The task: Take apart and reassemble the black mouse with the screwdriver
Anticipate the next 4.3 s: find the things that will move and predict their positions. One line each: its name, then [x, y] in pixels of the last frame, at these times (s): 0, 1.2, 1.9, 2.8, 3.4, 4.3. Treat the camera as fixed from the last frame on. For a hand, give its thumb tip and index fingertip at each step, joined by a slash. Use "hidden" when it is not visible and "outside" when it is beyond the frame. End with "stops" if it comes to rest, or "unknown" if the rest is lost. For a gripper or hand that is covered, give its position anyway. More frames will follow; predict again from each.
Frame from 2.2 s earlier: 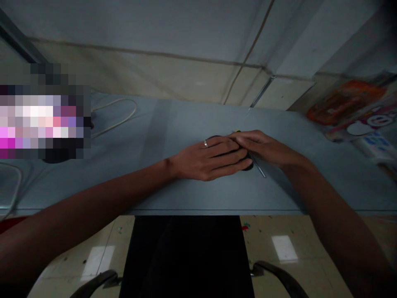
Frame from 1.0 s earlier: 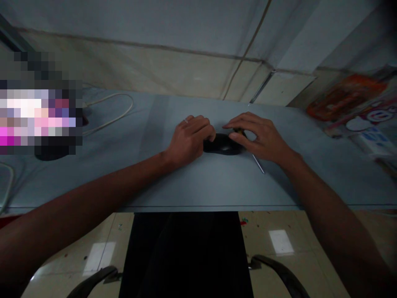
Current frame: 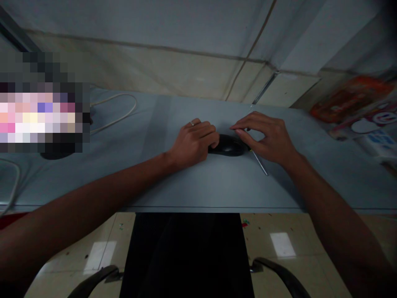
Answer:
black and yellow screwdriver: [255, 155] [255, 155] [255, 155] [255, 155] [255, 155] [263, 138]
left hand: [209, 135]/[212, 147] [208, 136]/[212, 147] [198, 132]/[209, 127] [200, 133]/[210, 129] [215, 126]/[196, 137] [225, 158]/[230, 140]
right hand: [237, 133]/[231, 131] [239, 131]/[232, 130] [245, 117]/[259, 123] unknown

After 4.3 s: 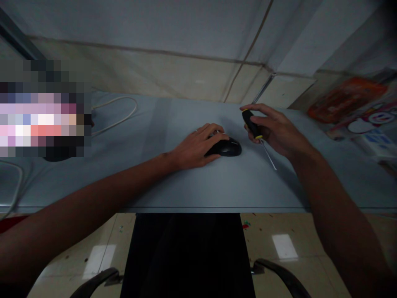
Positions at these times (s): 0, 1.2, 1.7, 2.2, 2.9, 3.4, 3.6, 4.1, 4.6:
black and yellow screwdriver: [260, 138] [279, 118] [273, 124] [263, 121] [266, 119] [268, 118] [266, 117] [264, 113] [268, 117]
left hand: [224, 158]/[229, 140] [225, 145]/[228, 139] [223, 142]/[230, 139] [222, 140]/[228, 140] [223, 141]/[229, 141] [225, 143]/[226, 143] [228, 154]/[225, 142] [219, 153]/[234, 144] [223, 157]/[234, 144]
right hand: [248, 120]/[242, 111] [276, 110]/[306, 86] [263, 109]/[263, 107] [269, 126]/[256, 120] [262, 124]/[253, 114] [263, 125]/[255, 117] [262, 113]/[256, 116] [256, 116]/[254, 111] [266, 119]/[257, 112]

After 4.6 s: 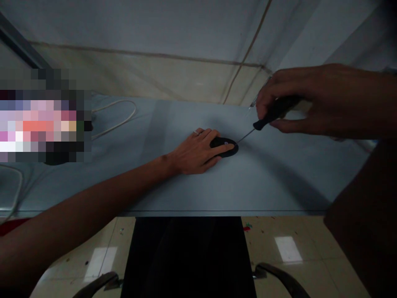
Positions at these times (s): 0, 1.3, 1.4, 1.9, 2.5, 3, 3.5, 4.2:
black and yellow screwdriver: [265, 120] [265, 124] [265, 125] [252, 152] [255, 158] stops
left hand: [222, 159]/[233, 146] [221, 158]/[235, 145] [222, 158]/[234, 146] [221, 159]/[234, 146] [218, 156]/[231, 146] [207, 146]/[228, 145] [223, 157]/[226, 146] [223, 156]/[226, 144]

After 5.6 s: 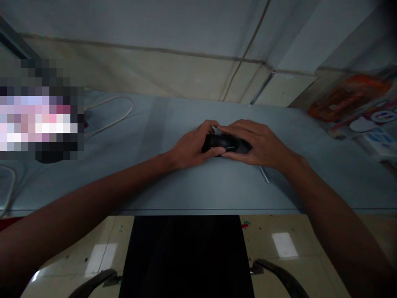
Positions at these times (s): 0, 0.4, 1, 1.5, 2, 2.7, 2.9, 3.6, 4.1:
black mouse top cover: [228, 143] [228, 144] [227, 146] [212, 131] stops
orange and green circuit board: hidden hidden hidden [216, 151] [219, 152] [227, 133] stops
left hand: [225, 153]/[220, 127] [216, 158]/[222, 121] [219, 161]/[222, 127] [212, 135]/[210, 119] [216, 150]/[216, 144] [227, 153]/[225, 125] [224, 144]/[221, 126] [224, 143]/[221, 121] [223, 142]/[220, 122]
right hand: [223, 155]/[216, 130] [224, 156]/[219, 138] [227, 157]/[222, 139] [232, 130]/[228, 118] [234, 130]/[230, 128] [235, 134]/[231, 127] [239, 133]/[237, 125] [233, 144]/[233, 124] [234, 143]/[234, 122]

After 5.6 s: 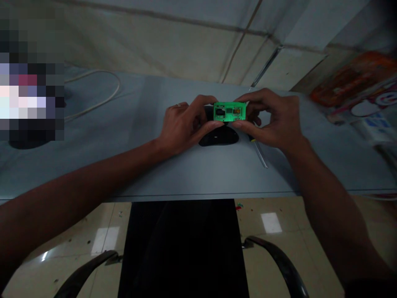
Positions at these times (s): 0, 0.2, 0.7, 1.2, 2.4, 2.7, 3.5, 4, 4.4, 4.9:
black mouse top cover: [209, 113] [209, 113] [209, 113] [209, 113] [209, 113] [209, 113] [209, 113] [209, 113] [212, 113] [214, 104]
orange and green circuit board: [229, 112] [229, 113] [229, 112] [228, 116] [227, 115] [224, 128] [215, 136] stops
left hand: [225, 126]/[215, 104] [224, 125]/[215, 105] [224, 125]/[215, 106] [224, 123]/[213, 114] [226, 140]/[220, 103] [222, 152]/[226, 106] [223, 152]/[228, 110] [207, 119]/[221, 102] [200, 124]/[211, 113] [207, 117]/[210, 100]
right hand: [231, 129]/[234, 105] [231, 128]/[234, 106] [230, 128]/[234, 105] [232, 124]/[229, 115] [231, 127]/[225, 112] [228, 137]/[221, 121] [218, 143]/[210, 134] [227, 122]/[223, 120] [231, 117]/[227, 117] [230, 119]/[225, 100]

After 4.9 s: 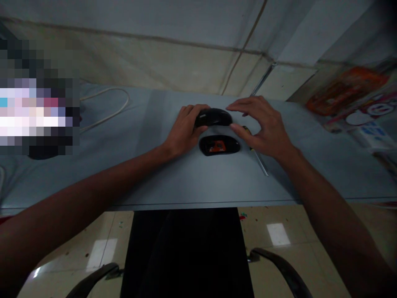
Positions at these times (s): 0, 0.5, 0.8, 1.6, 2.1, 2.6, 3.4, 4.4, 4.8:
black computer mouse body: [220, 146] [220, 153] [220, 152] [220, 150] [221, 149] [219, 148] [221, 147] [215, 130] [213, 127]
black mouse top cover: [214, 117] [229, 140] [227, 144] [226, 144] [226, 144] [223, 144] [224, 143] hidden hidden
left hand: [208, 128]/[210, 112] [222, 160]/[225, 119] [218, 158]/[225, 124] [219, 156]/[227, 125] [219, 156]/[227, 126] [219, 155]/[225, 125] [217, 154]/[223, 123] [204, 107]/[207, 123] [199, 105]/[203, 121]
right hand: [229, 130]/[224, 114] [226, 151]/[218, 134] [224, 156]/[216, 138] [223, 155]/[214, 139] [224, 155]/[213, 138] [222, 154]/[210, 138] [222, 155]/[211, 138] [237, 133]/[233, 139] [232, 133]/[228, 138]

